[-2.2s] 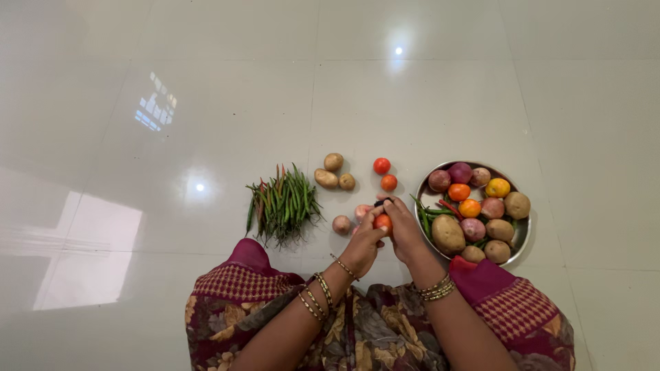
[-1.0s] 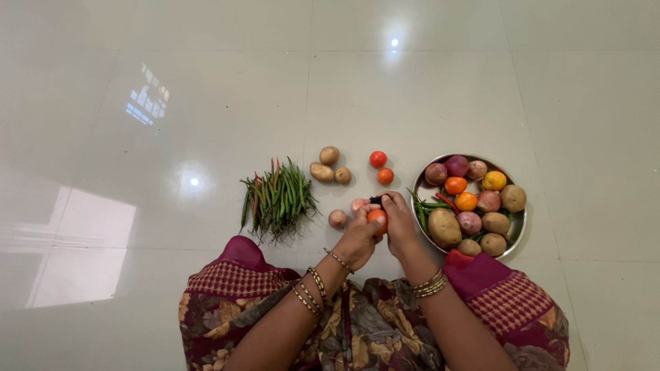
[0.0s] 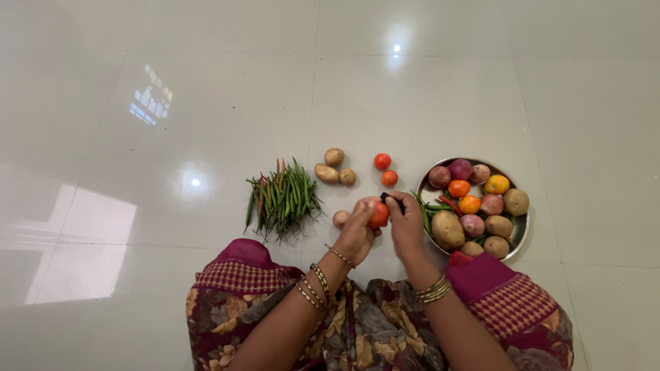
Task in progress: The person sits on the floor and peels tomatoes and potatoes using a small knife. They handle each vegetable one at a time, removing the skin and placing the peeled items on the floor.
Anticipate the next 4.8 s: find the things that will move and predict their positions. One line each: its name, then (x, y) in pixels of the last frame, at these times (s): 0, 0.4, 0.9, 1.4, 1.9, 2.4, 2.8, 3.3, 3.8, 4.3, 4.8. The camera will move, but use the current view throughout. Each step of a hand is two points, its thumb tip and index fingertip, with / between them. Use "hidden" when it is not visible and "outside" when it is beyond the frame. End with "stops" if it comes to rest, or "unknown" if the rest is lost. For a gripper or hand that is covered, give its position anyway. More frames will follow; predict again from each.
red-orange tomato: (377, 214) (361, 209) (362, 213) (364, 212) (376, 211) (373, 219) (377, 218) (372, 218) (378, 218) stops
small black cloth: (392, 202) (379, 265) (388, 240) (395, 221) (401, 205) (379, 208) (380, 205) (380, 208) (381, 206) (376, 210) (383, 203)
left hand: (370, 203)/(379, 201) (353, 196)/(354, 198) (355, 203)/(356, 202) (362, 210)/(356, 204) (373, 210)/(371, 197) (367, 206)/(374, 201) (377, 213)/(371, 205) (366, 203)/(373, 201) (375, 209)/(376, 207) (365, 204)/(376, 204) (379, 214)/(378, 208)
right hand: (387, 200)/(387, 197) (368, 276)/(359, 255) (388, 268)/(385, 253) (372, 293)/(371, 286) (408, 204)/(404, 196) (379, 213)/(379, 203) (391, 206)/(380, 203) (384, 213)/(380, 204) (389, 209)/(385, 201) (377, 218)/(375, 207) (394, 202)/(389, 203)

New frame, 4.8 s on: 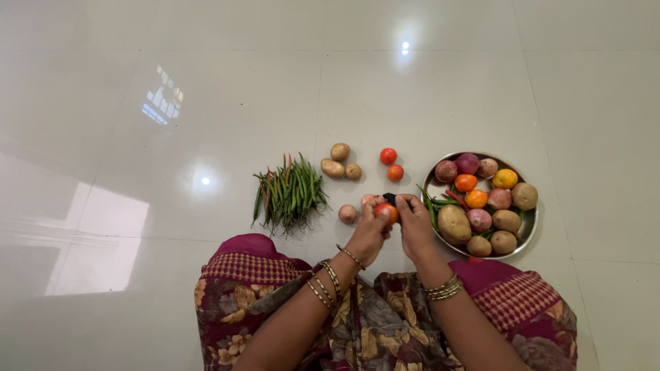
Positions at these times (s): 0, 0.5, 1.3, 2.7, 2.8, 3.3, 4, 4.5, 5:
red-orange tomato: (386, 213) (376, 206) (372, 200) (386, 215) (385, 216) (376, 206) (402, 217) (370, 207) (375, 211)
small black cloth: (390, 198) (390, 202) (375, 209) (391, 201) (390, 201) (375, 221) (413, 224) hidden hidden
left hand: (386, 209)/(385, 203) (368, 195)/(378, 194) (357, 191)/(371, 190) (383, 210)/(388, 200) (385, 210)/(383, 199) (362, 196)/(377, 199) (401, 210)/(391, 203) (373, 202)/(360, 197) (373, 203)/(371, 199)
right hand: (401, 197)/(395, 198) (390, 204)/(389, 199) (373, 220)/(372, 209) (399, 202)/(391, 202) (399, 201)/(392, 200) (373, 226)/(375, 218) (418, 211)/(413, 213) (347, 268)/(343, 262) (349, 276)/(347, 272)

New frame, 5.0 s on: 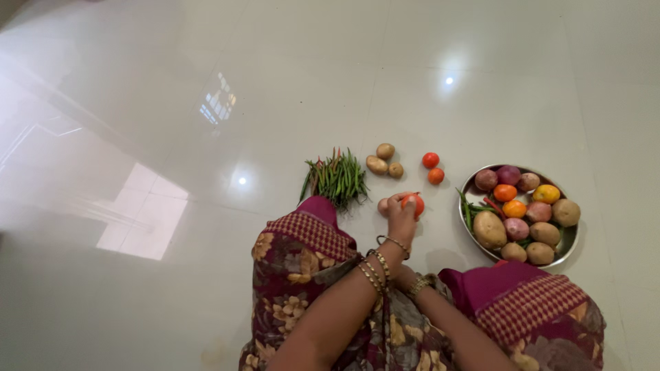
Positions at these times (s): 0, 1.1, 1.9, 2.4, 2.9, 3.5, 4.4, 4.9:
red-orange tomato: (412, 205) (434, 211) (423, 203) (422, 204) (422, 206) (416, 196) (422, 198) (418, 194)
left hand: (412, 197)/(410, 194) (440, 221)/(434, 203) (425, 203)/(426, 193) (414, 197)/(412, 192) (426, 208)/(429, 198) (416, 195)/(416, 186) (421, 197)/(420, 187) (415, 191)/(416, 182)
right hand: (378, 267)/(376, 264) (437, 191)/(426, 191) (437, 192)/(426, 187) (423, 195)/(422, 183) (435, 190)/(427, 183) (429, 192)/(432, 185) (441, 194)/(433, 192) (432, 205)/(436, 200)

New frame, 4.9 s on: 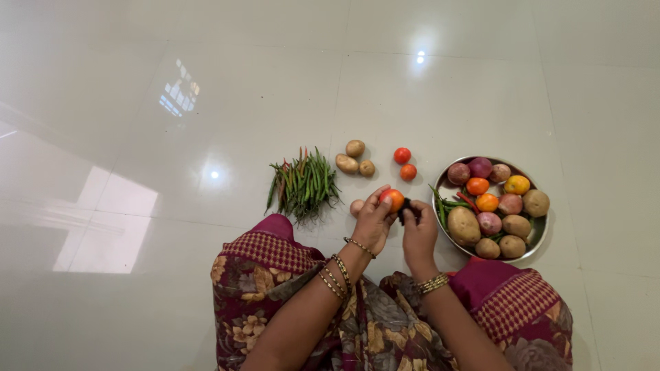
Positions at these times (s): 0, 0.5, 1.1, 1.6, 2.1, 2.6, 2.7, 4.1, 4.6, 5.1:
red-orange tomato: (391, 200) (389, 204) (398, 209) (387, 195) (389, 198) (399, 206) (402, 207) (382, 197) (401, 211) (388, 200)
small black cloth: (406, 208) (404, 204) (407, 199) (398, 200) (399, 200) (410, 207) (411, 204) (392, 209) (409, 202) (402, 205)
left hand: (388, 198)/(389, 187) (386, 200)/(384, 190) (393, 206)/(396, 192) (382, 194)/(384, 186) (389, 201)/(390, 189) (396, 206)/(398, 192) (399, 209)/(402, 193) (379, 195)/(378, 187) (399, 208)/(403, 197) (383, 196)/(381, 191)
right hand: (406, 212)/(410, 206) (406, 205)/(404, 199) (412, 202)/(406, 197) (392, 214)/(390, 204) (402, 205)/(400, 197) (414, 202)/(407, 199) (418, 199)/(410, 195) (394, 212)/(397, 207) (414, 201)/(410, 199) (404, 206)/(404, 200)

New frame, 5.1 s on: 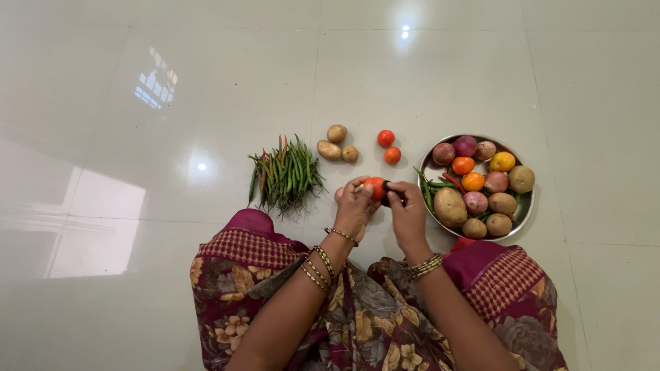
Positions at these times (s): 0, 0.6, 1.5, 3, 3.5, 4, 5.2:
red-orange tomato: (374, 189) (388, 197) (375, 193) (393, 202) (371, 184) (381, 196) (387, 199)
left hand: (368, 184)/(367, 179) (384, 198)/(387, 182) (378, 193)/(384, 181) (392, 207)/(393, 185) (365, 185)/(367, 173) (381, 198)/(381, 178) (384, 199)/(385, 181)
right hand: (390, 194)/(389, 188) (401, 185)/(396, 181) (387, 195)/(387, 188) (402, 186)/(394, 186) (381, 199)/(379, 190) (396, 186)/(391, 183) (399, 186)/(394, 179)

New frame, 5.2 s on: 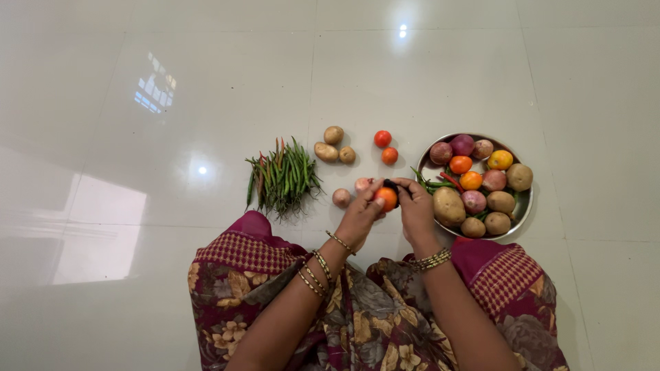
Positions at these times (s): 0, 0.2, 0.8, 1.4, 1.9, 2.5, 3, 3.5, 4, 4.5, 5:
red-orange tomato: (385, 199) (387, 200) (371, 187) (381, 196) (368, 187) (378, 202) (383, 204) (390, 207) hidden hidden hidden
small black cloth: (391, 187) (392, 186) (380, 189) (391, 191) (379, 195) (374, 188) (384, 190) (396, 192) (370, 187) (370, 182) (367, 181)
left hand: (382, 199)/(383, 182) (384, 200)/(382, 179) (362, 184)/(367, 179) (379, 198)/(376, 184) (366, 193)/(362, 179) (381, 211)/(361, 183) (380, 212)/(380, 198) (388, 208)/(390, 190) (367, 183)/(384, 176) (376, 185)/(386, 199) (357, 181)/(366, 174)
right hand: (397, 187)/(392, 180) (399, 186)/(393, 179) (375, 202)/(371, 194) (396, 185)/(388, 182) (382, 197)/(384, 191) (384, 182)/(373, 184) (377, 212)/(371, 200) (404, 197)/(395, 184) (373, 200)/(371, 181) (374, 189)/(372, 177) (366, 195)/(369, 173)

